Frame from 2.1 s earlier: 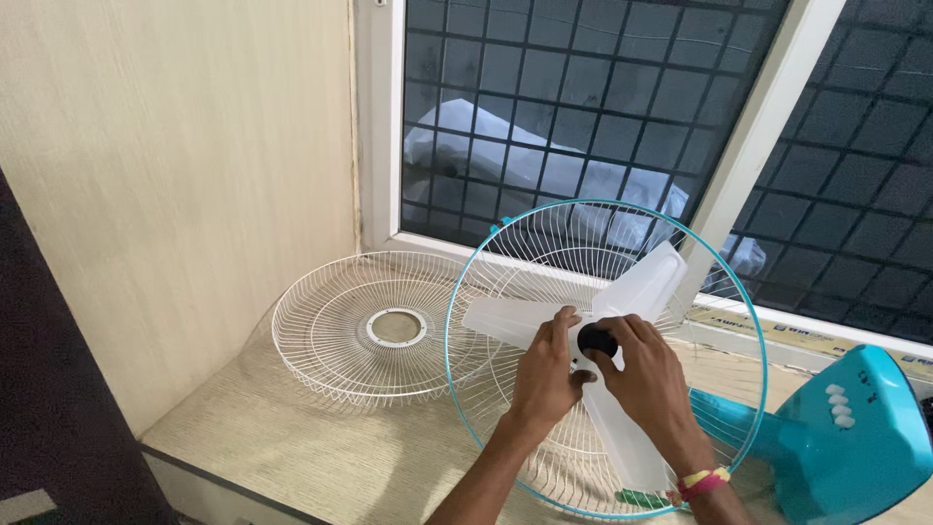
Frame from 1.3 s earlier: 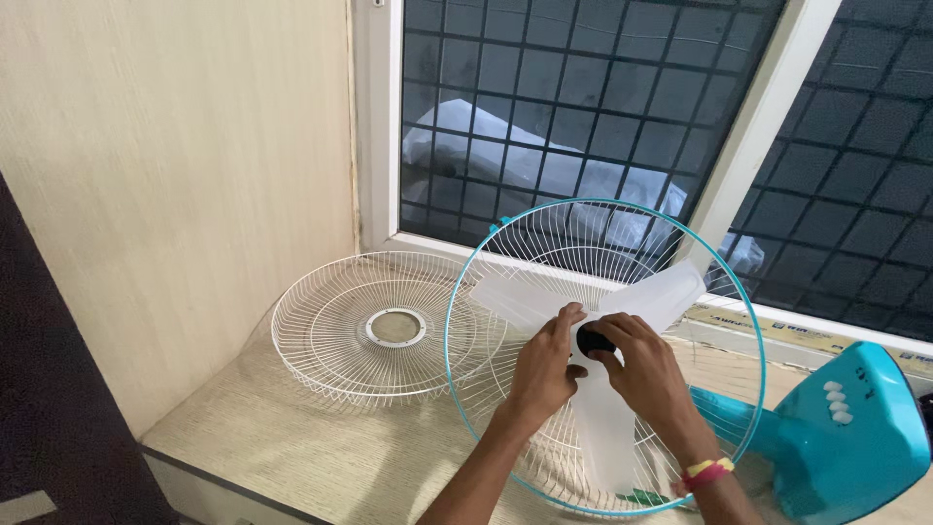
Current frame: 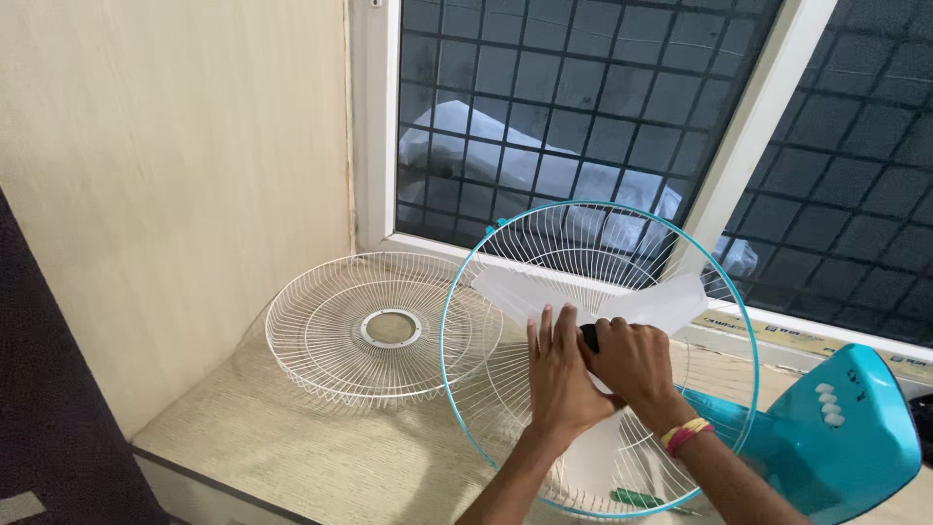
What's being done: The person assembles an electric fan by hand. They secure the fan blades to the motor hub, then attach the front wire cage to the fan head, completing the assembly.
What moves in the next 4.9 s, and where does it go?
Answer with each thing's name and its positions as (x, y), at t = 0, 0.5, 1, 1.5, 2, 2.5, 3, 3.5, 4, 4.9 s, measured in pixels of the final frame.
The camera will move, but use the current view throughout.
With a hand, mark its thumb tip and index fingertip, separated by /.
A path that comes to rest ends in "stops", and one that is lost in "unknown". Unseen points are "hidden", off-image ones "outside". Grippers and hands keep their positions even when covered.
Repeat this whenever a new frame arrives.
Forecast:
left hand: (629, 395)/(572, 309) (586, 421)/(597, 309) (549, 363)/(606, 310) (542, 308)/(565, 278) (561, 325)/(553, 312) (582, 382)/(546, 361) (553, 395)/(564, 333) (531, 366)/(579, 319) (543, 346)/(597, 316) (631, 406)/(554, 324)

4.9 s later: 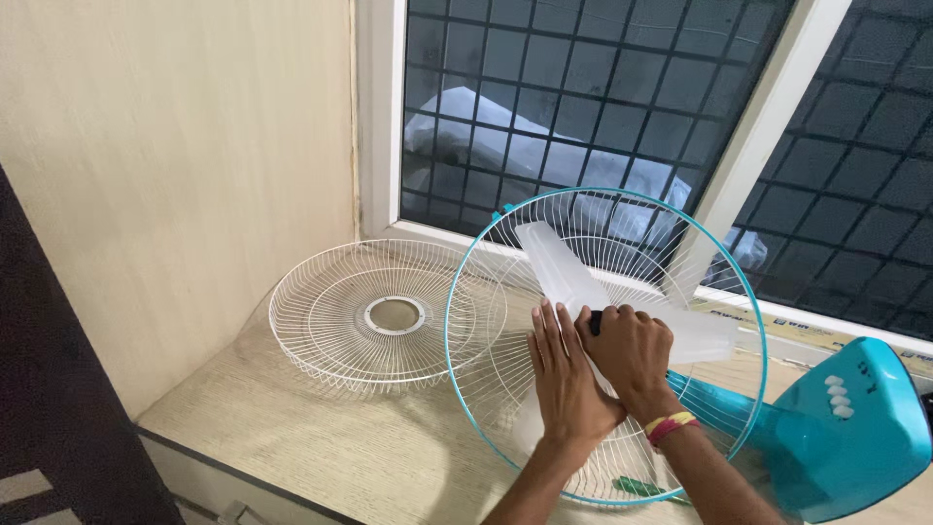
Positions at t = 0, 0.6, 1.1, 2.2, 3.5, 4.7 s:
black blade locking knob: (599, 324) (598, 319) (596, 324) (605, 319) (601, 320) (613, 338)
left hand: (631, 390)/(556, 305) (588, 396)/(552, 312) (566, 389)/(565, 295) (638, 393)/(550, 318) (529, 378)/(580, 305) (645, 417)/(592, 299)
right hand: (585, 310)/(609, 332) (587, 308)/(608, 326) (582, 315)/(607, 325) (604, 302)/(614, 327) (583, 309)/(613, 335) (599, 332)/(625, 345)

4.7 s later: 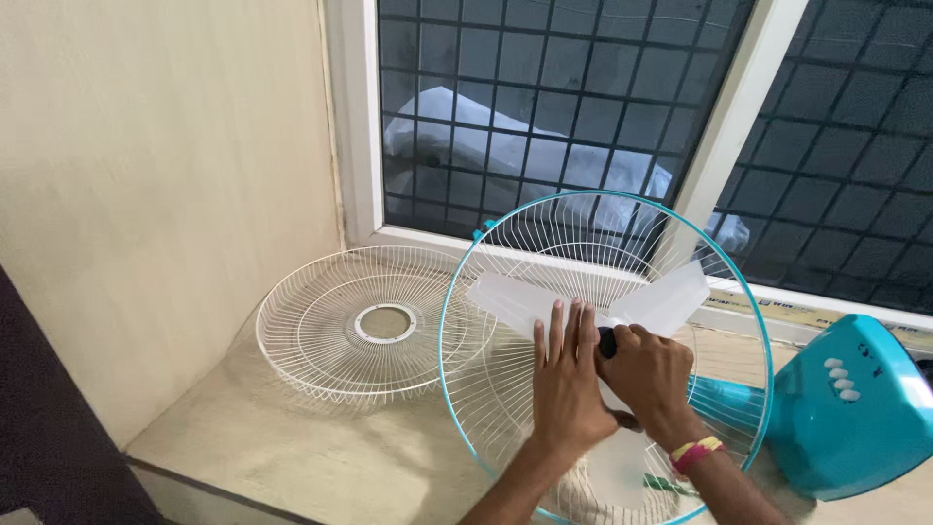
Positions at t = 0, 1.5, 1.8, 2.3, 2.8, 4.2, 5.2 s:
white three-blade fan propeller: (601, 338) (589, 327) (592, 327) stops
black blade locking knob: (608, 341) (595, 329) (597, 329) (592, 318) (593, 321) stops
left hand: (646, 421)/(585, 305) (554, 377)/(550, 308) (536, 391)/(508, 342) (602, 376)/(547, 304) (554, 381)/(551, 290) (617, 407)/(562, 349) (580, 396)/(570, 315)
right hand: (594, 337)/(621, 347) (584, 333)/(621, 323) (585, 336)/(603, 312) (576, 308)/(603, 314) (580, 313)/(605, 322) (581, 320)/(620, 328) (588, 318)/(613, 324)

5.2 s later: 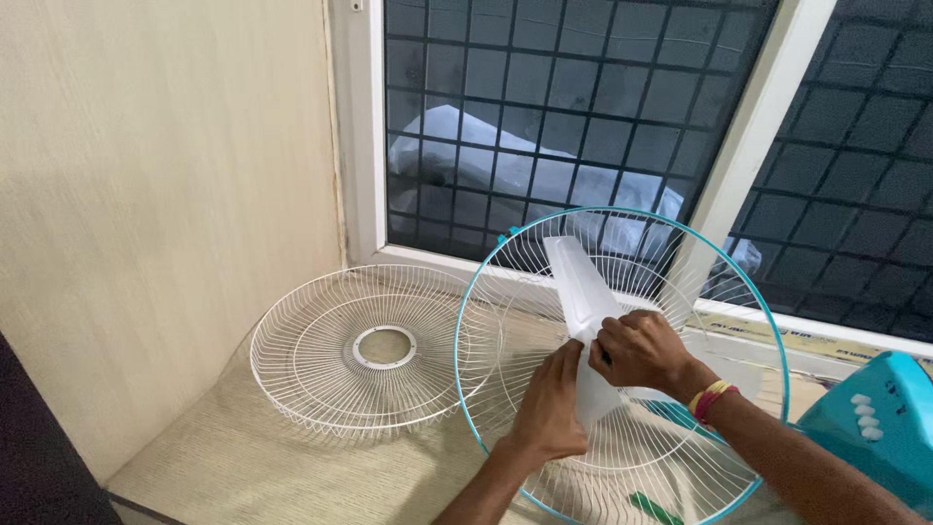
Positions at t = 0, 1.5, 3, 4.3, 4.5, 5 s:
white wire front cage: (382, 347) (382, 347) (382, 347) (348, 344) (336, 347) (319, 335)
left hand: (585, 425)/(575, 338) (608, 410)/(548, 339) (537, 392)/(557, 312) (365, 406)/(342, 407) (355, 395)/(323, 388) (326, 327)/(302, 357)
right hand: (594, 342)/(620, 350) (583, 353)/(625, 339) (598, 342)/(620, 346) (540, 510)/(548, 489) stops

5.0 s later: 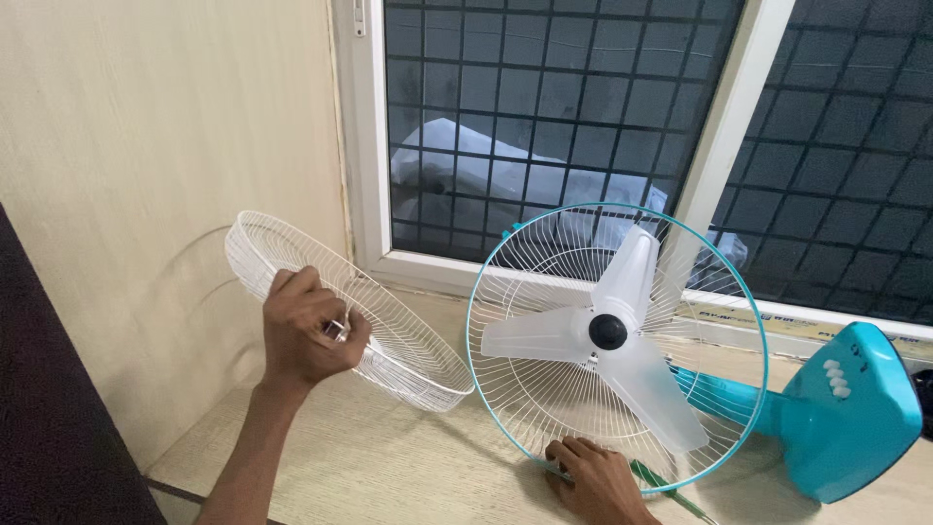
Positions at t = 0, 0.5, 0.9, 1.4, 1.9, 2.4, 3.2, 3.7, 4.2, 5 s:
white wire front cage: (347, 318) (439, 287) (467, 259) (378, 249) (326, 258) (398, 323) (391, 340) stops
left hand: (353, 311)/(334, 337) (479, 328)/(463, 335) (458, 331)/(444, 344) (338, 328)/(332, 340) (314, 343)/(310, 342) (342, 371)/(328, 355) (559, 332)/(539, 314) (610, 329)/(590, 335) (600, 326)/(584, 335) (610, 329)/(589, 333)
right hand: (550, 473)/(551, 457) (543, 473)/(550, 461) (545, 471)/(551, 459) (539, 471)/(549, 460) (539, 471)/(548, 460) (538, 475)/(548, 464) (669, 355)/(682, 362) (644, 369)/(664, 404) (617, 383)/(610, 421) (647, 295)/(651, 279)

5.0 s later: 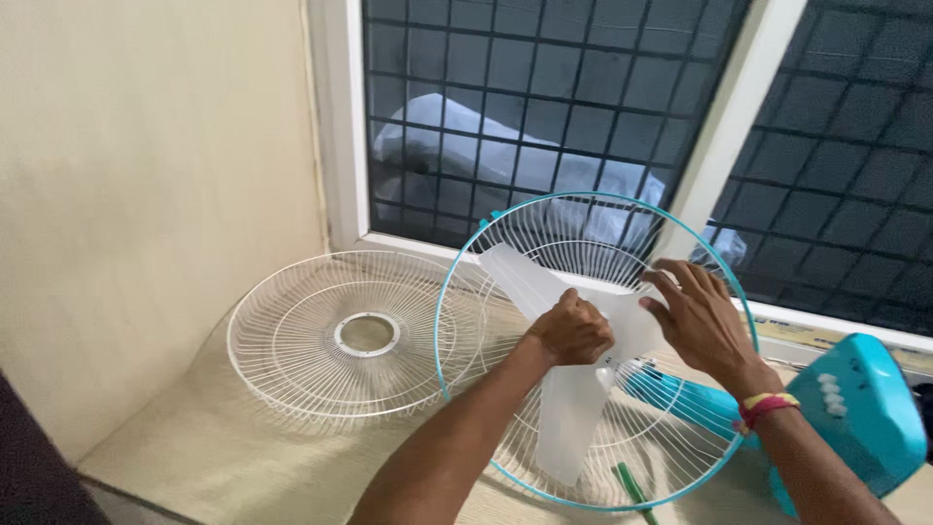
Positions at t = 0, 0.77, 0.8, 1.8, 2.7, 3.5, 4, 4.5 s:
left hand: (600, 334)/(577, 338) (597, 325)/(577, 336) (597, 326)/(576, 335) (622, 396)/(551, 354) (607, 401)/(562, 330) (637, 385)/(561, 329) (616, 390)/(566, 333) (618, 395)/(567, 332)
right hand: (644, 301)/(649, 282) (663, 362)/(654, 376) (661, 367)/(654, 381) (588, 342)/(623, 326) (579, 318)/(606, 324) (581, 306)/(605, 324) (583, 312)/(611, 325) (586, 320)/(612, 322)

